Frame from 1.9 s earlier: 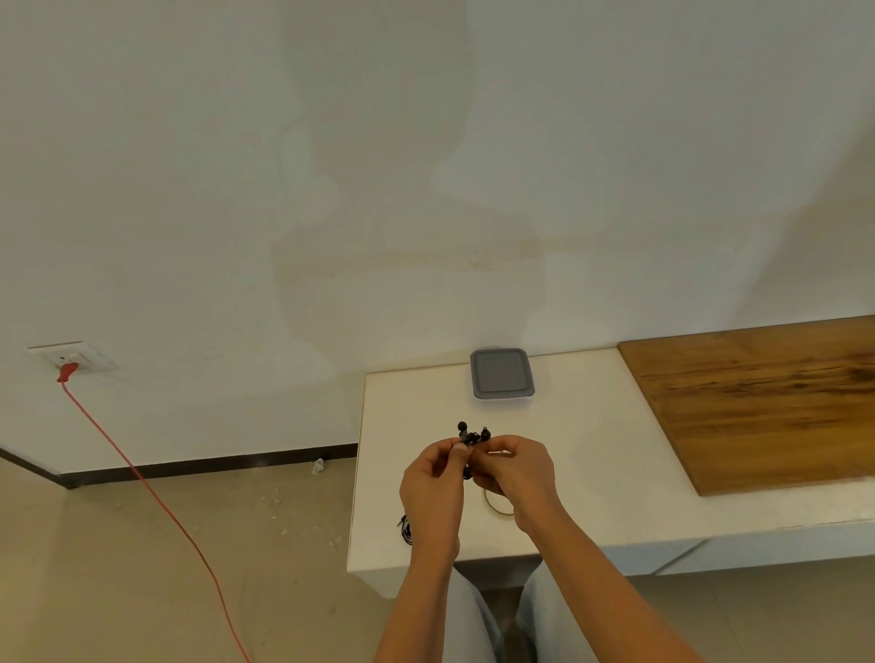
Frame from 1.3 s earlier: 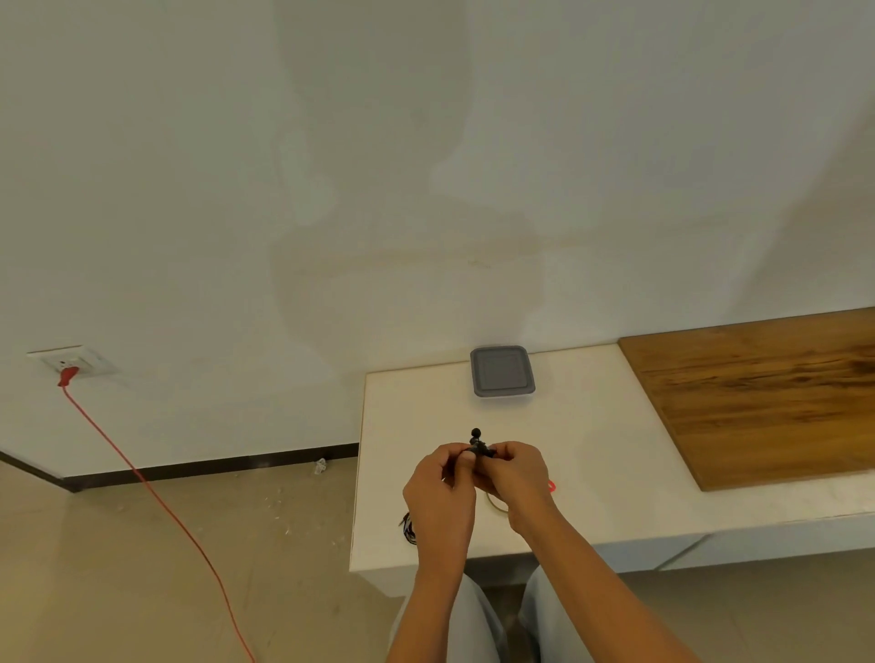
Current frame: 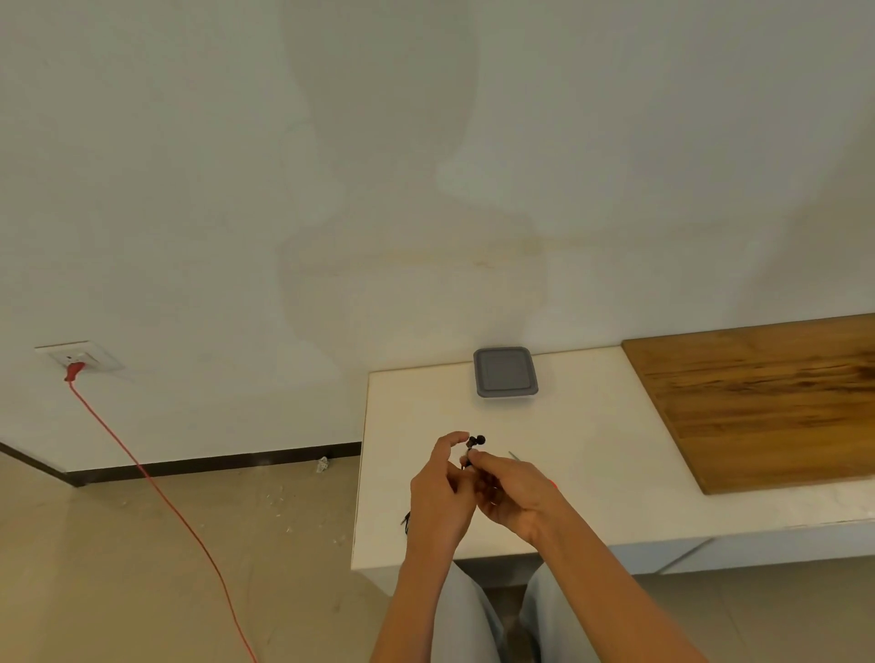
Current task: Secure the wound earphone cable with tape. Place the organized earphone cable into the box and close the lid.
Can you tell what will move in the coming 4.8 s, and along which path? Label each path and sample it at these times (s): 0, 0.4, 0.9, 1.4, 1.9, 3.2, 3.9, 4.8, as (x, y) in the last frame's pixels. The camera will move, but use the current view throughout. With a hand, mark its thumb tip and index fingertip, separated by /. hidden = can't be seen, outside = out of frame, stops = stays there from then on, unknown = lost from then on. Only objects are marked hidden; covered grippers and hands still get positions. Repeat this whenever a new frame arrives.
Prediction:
black coiled earphones with angled plug: (473, 454) (472, 459) (477, 463) (486, 450) (479, 454) (432, 491) (404, 490) (418, 458)
left hand: (469, 468)/(468, 436) (472, 465)/(459, 452) (466, 446)/(469, 450) (449, 450)/(478, 455) (436, 455)/(470, 461) (431, 487)/(430, 482) (409, 517)/(405, 502) (449, 431)/(447, 422)
right hand: (469, 457)/(461, 464) (468, 462)/(460, 463) (474, 451)/(476, 466) (478, 454)/(472, 453) (473, 454)/(468, 456) (461, 495)/(458, 479) (442, 506)/(437, 500) (482, 418)/(480, 389)

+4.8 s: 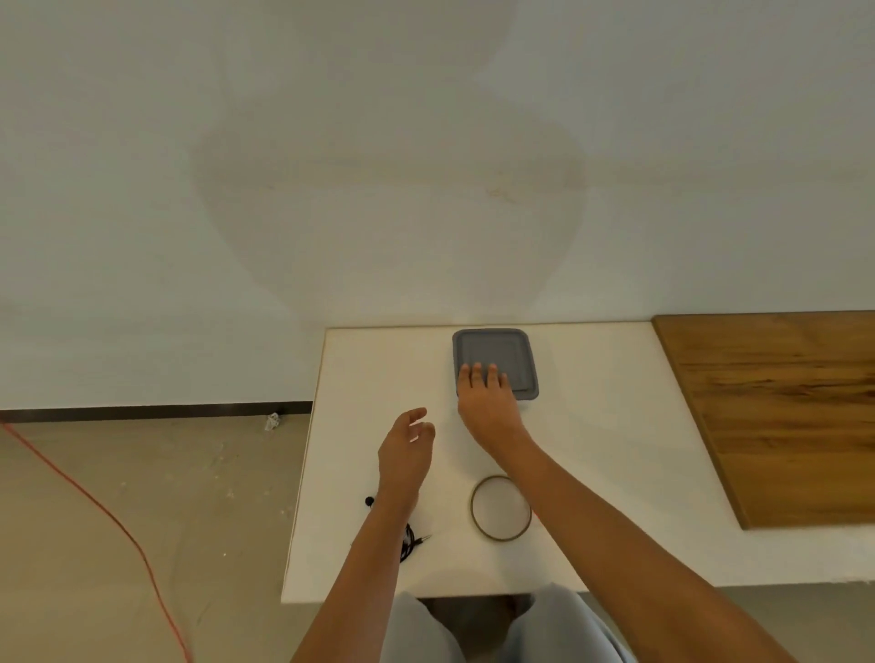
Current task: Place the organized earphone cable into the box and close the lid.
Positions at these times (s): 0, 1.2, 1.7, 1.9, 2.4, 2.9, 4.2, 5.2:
black coiled earphones with angled plug: (406, 539) (406, 539) (406, 539) (406, 539) (406, 539) (406, 539) (406, 539) (372, 546)
gray square lid: (495, 362) (471, 423) (465, 419) (465, 420) (470, 420) (472, 417) (548, 376) (550, 426)
clear plastic box: (503, 390) (474, 443) (470, 441) (471, 440) (474, 441) (476, 438) (461, 418) (457, 414)
left hand: (426, 428)/(425, 413) (426, 461)/(426, 449) (425, 465)/(423, 456) (428, 462)/(430, 459) (427, 462)/(434, 464) (435, 464)/(438, 474) (420, 448)/(418, 439) (368, 477)/(371, 465)
right hand: (471, 407)/(471, 368) (459, 477)/(451, 440) (472, 515)/(458, 473) (463, 516)/(457, 480) (448, 494)/(452, 463) (449, 491)/(452, 469) (594, 397)/(594, 371) (380, 529)/(404, 522)

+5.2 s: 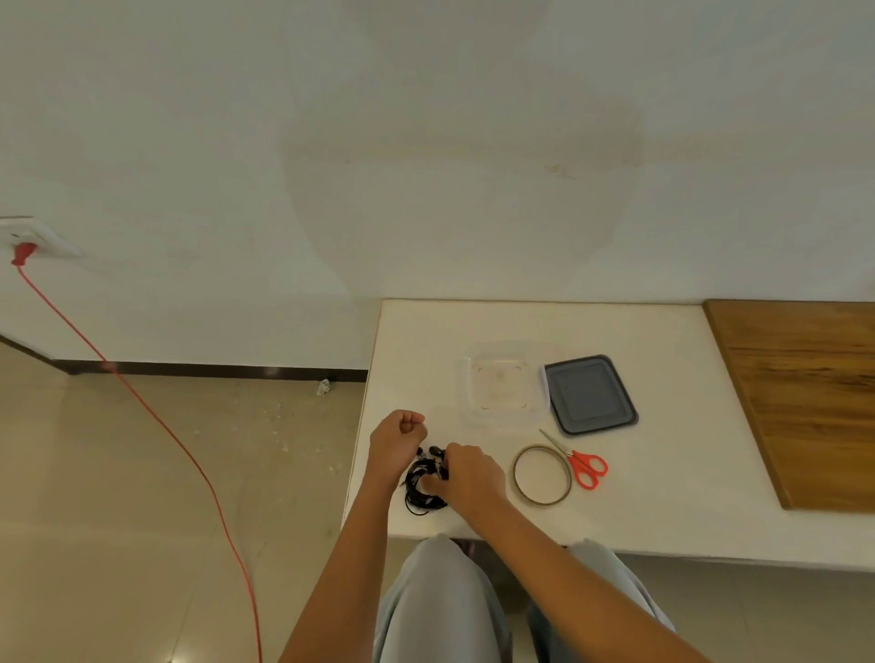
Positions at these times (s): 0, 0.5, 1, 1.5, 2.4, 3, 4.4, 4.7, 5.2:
black coiled earphones with angled plug: (429, 477) (495, 385) (503, 392) (508, 395) (508, 395) (508, 395) hidden hidden hidden
black coiled earphones: (421, 498) (421, 498) (421, 498) (450, 482) (515, 369) (509, 377) hidden hidden hidden
gray square lid: (589, 395) (589, 395) (589, 395) (589, 395) (610, 391) (587, 362) (513, 381) (513, 381) (479, 387)
clear plastic box: (502, 383) (502, 383) (502, 383) (502, 383) (502, 383) (502, 383) (515, 413) (515, 413) (482, 416)
left hand: (420, 429)/(423, 419) (428, 411)/(431, 404) (441, 475)/(432, 441) (432, 477)/(435, 462) (496, 354)/(496, 361) (474, 395)/(459, 372) (465, 345)/(477, 370) (463, 348)/(476, 373) (426, 355)/(442, 380)
right hand: (430, 474)/(451, 471) (503, 386)/(501, 395) (516, 386)/(525, 394) (451, 477)/(461, 468) (570, 358)/(569, 351) (583, 371)/(588, 362) (543, 343)/(536, 376) (543, 345)/(536, 377) (509, 350)/(508, 376)

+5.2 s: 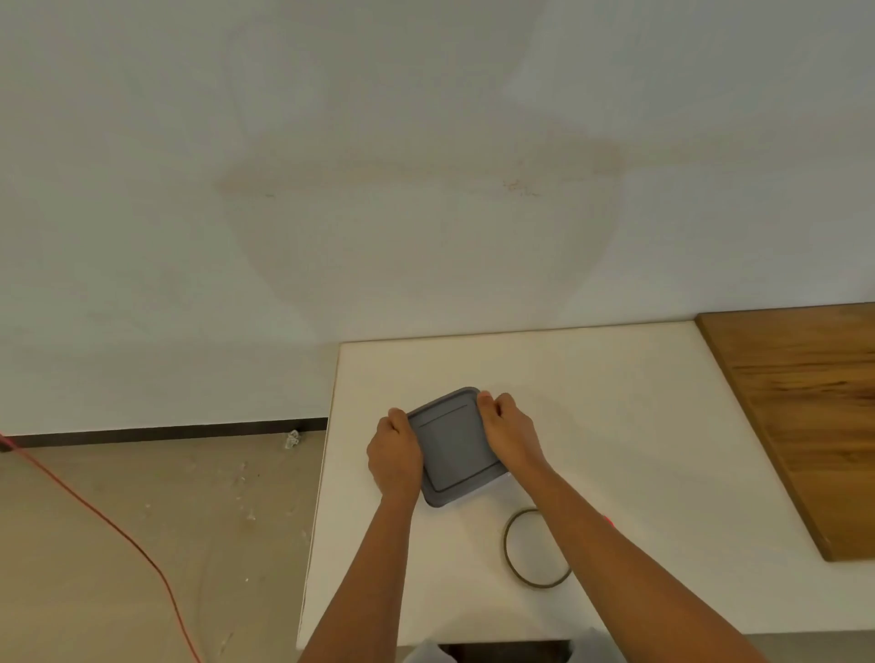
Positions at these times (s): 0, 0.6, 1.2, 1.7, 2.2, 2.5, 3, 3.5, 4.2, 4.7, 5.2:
gray square lid: (454, 446) (456, 455) (458, 458) (456, 462) (458, 445) (473, 437) (477, 434) (548, 361) (554, 359) stops
clear plastic box: (462, 474) (462, 485) (465, 487) (461, 496) (459, 478) (480, 472) (483, 470) (551, 394) stops
red-handled scissors: (608, 521) (608, 521) (608, 521) (608, 521) (608, 521) (608, 521) (608, 521) (608, 521) (592, 531) (696, 488) (635, 394)
left hand: (389, 410)/(411, 437) (410, 404)/(413, 432) (417, 401)/(410, 429) (396, 414)/(403, 435) (410, 406)/(417, 448) (439, 462)/(435, 476) (438, 456)/(442, 476) (511, 385)/(503, 390) (482, 470)/(482, 475) (490, 520)/(491, 528) (492, 512)/(495, 519)
right hand: (486, 394)/(488, 424) (479, 402)/(489, 433) (465, 386)/(479, 418) (474, 390)/(487, 418) (491, 381)/(499, 417) (518, 419)/(531, 450) (522, 436)/(530, 468) (593, 374)/(591, 386) (576, 536)/(577, 490) (647, 493)/(657, 485) (612, 401)/(625, 398)

